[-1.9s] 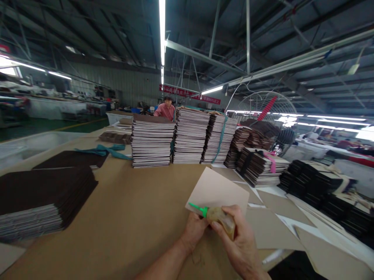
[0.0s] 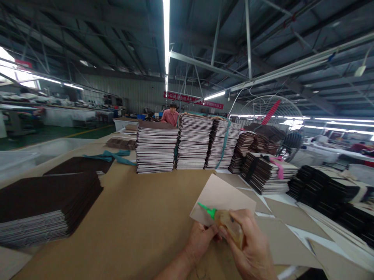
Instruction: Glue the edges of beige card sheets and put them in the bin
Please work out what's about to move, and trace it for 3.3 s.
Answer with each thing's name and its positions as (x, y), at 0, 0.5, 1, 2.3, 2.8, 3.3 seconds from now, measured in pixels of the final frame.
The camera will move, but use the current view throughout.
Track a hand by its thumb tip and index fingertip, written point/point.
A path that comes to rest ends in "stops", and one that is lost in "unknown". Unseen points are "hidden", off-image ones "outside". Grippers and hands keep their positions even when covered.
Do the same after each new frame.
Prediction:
glue bottle with green nozzle: (228, 225) (230, 222) (236, 215) (244, 201) (249, 199) (257, 204)
left hand: (220, 223)/(220, 225) (220, 223)/(220, 224) (220, 223)/(220, 230) (220, 223)/(220, 237) (219, 222)/(219, 232) (219, 223)/(219, 234)
right hand: (227, 228)/(229, 216) (227, 225)/(230, 213) (232, 221)/(236, 209) (243, 202)/(248, 192) (246, 201)/(252, 192) (253, 205)/(258, 196)

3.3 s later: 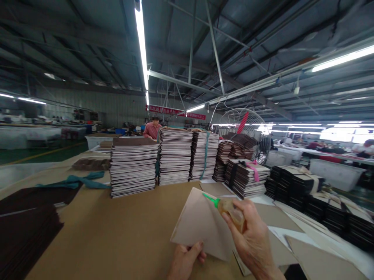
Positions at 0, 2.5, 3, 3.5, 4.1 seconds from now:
glue bottle with green nozzle: (231, 212) (266, 228) (265, 229) (267, 230) (272, 247)
beige card sheet: (203, 223) hidden hidden (201, 218) (198, 215)
right hand: (228, 215)/(231, 204) (262, 228)/(266, 220) (262, 230)/(265, 223) (265, 234)/(270, 225) (269, 247)/(275, 239)

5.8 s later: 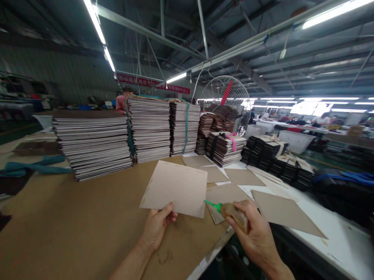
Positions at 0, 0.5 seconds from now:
glue bottle with green nozzle: (234, 214) (234, 222)

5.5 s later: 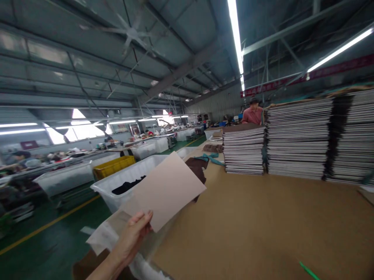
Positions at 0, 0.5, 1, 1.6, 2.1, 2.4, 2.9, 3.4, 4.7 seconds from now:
glue bottle with green nozzle: hidden outside outside outside (261, 201) (264, 206) (262, 208) (261, 211) (269, 206)
beige card sheet: (168, 189) (273, 228) (299, 224) (258, 192) (257, 188) (261, 190) (263, 191) (264, 192) (266, 191)
left hand: (153, 212)/(150, 219) (241, 222)/(246, 223) (275, 237)/(268, 224) (251, 200)/(248, 197) (252, 203)/(252, 198) (259, 204)/(260, 201) (262, 207)/(263, 206) (261, 209)/(262, 207) (263, 206)/(265, 205)

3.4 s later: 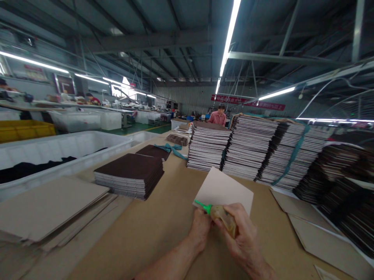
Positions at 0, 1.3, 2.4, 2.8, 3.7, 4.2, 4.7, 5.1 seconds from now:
glue bottle with green nozzle: (223, 218) (231, 213) (236, 208) (231, 212) (252, 193) (248, 197) (246, 198) (257, 196)
left hand: (218, 212)/(220, 209) (221, 209)/(221, 207) (221, 209)/(222, 206) (220, 209)/(221, 206) (221, 209)/(218, 201) (221, 210)/(219, 202) (222, 211)/(219, 204) (222, 210)/(220, 206)
right hand: (222, 221)/(223, 211) (229, 216)/(233, 206) (233, 213)/(237, 203) (229, 215)/(231, 205) (249, 196)/(256, 187) (246, 197)/(250, 190) (245, 199)/(248, 190) (253, 195)/(259, 187)

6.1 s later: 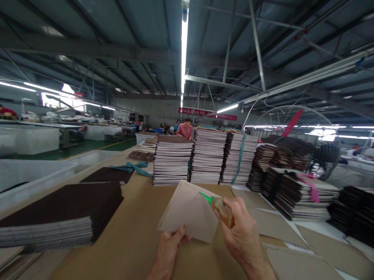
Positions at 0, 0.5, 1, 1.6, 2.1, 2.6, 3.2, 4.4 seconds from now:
glue bottle with green nozzle: (222, 210) (230, 212) (243, 218) (250, 221) (251, 224) (251, 225) (256, 235) (245, 248)
right hand: (220, 211)/(221, 202) (230, 214)/(231, 206) (239, 217)/(241, 211) (246, 221)/(249, 215) (247, 224)/(250, 219) (248, 227)/(251, 221) (252, 234)/(258, 227) (241, 248)/(242, 238)

